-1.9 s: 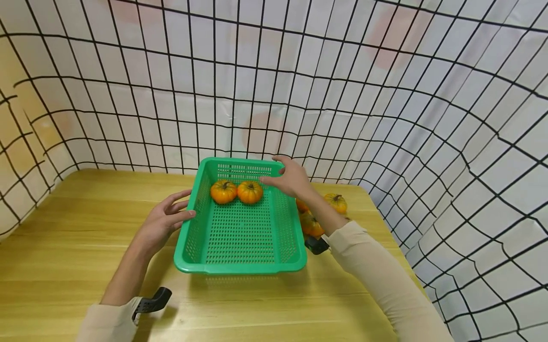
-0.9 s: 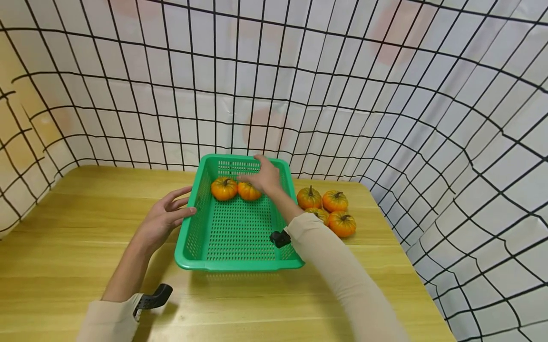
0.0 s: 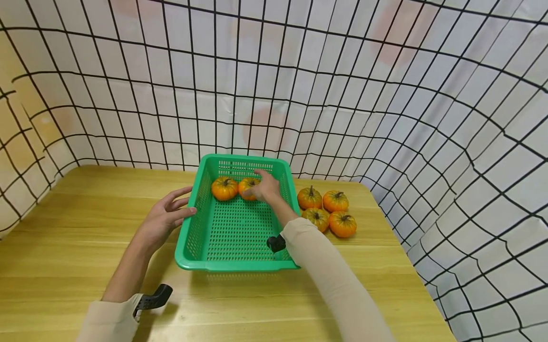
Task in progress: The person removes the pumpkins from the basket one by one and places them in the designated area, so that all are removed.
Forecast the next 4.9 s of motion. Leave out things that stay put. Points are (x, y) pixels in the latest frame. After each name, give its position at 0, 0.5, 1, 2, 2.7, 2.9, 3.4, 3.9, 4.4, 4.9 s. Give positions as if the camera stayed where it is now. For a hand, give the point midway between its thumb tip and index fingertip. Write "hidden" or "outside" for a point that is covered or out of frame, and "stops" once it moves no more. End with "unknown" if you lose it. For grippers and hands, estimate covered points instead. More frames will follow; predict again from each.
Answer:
small orange pumpkin: (250, 189) (250, 189) (250, 188) (250, 188) (251, 180) (250, 179) (259, 175) (266, 175) (281, 179) (299, 186)
right hand: (253, 181) (252, 183) (252, 185) (253, 185) (253, 178) (254, 177) (260, 174) (267, 174) (281, 178) (299, 184)

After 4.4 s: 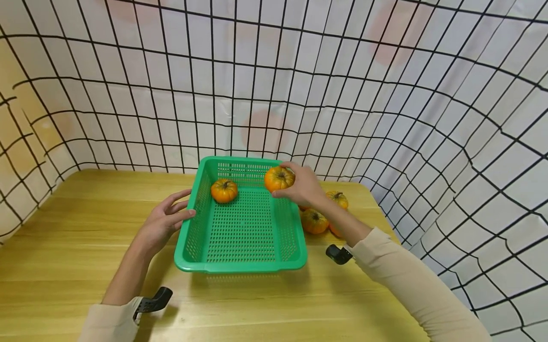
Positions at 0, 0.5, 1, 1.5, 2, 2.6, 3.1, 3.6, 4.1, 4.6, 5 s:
small orange pumpkin: (279, 180) (297, 187) (307, 194) (316, 206) (320, 221) (321, 239) (321, 245) stops
right hand: (279, 179) (297, 185) (308, 192) (316, 206) (321, 220) (321, 239) (322, 245) (322, 246) (322, 246) (323, 236) (318, 214)

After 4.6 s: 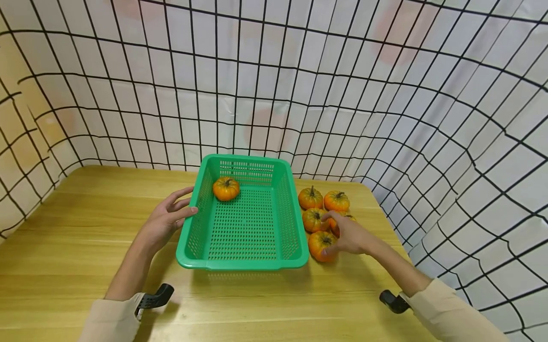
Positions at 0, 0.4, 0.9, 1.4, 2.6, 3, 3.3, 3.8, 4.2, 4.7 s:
right hand: (324, 235) (319, 214) (301, 192) (276, 185) (235, 176) (230, 177) (229, 178) (228, 179) stops

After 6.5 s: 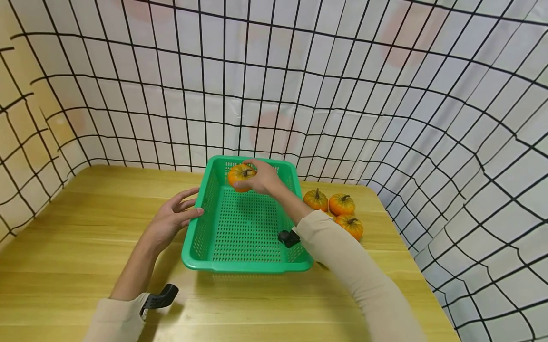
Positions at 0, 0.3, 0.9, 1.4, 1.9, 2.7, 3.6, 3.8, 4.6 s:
small orange pumpkin: (241, 177) (252, 177) (275, 184) (301, 192) (326, 208) (357, 233) (360, 253) (360, 253) hidden
right hand: (244, 173) (252, 173) (276, 179) (301, 187) (326, 202) (355, 227) (359, 247) (359, 248) unknown

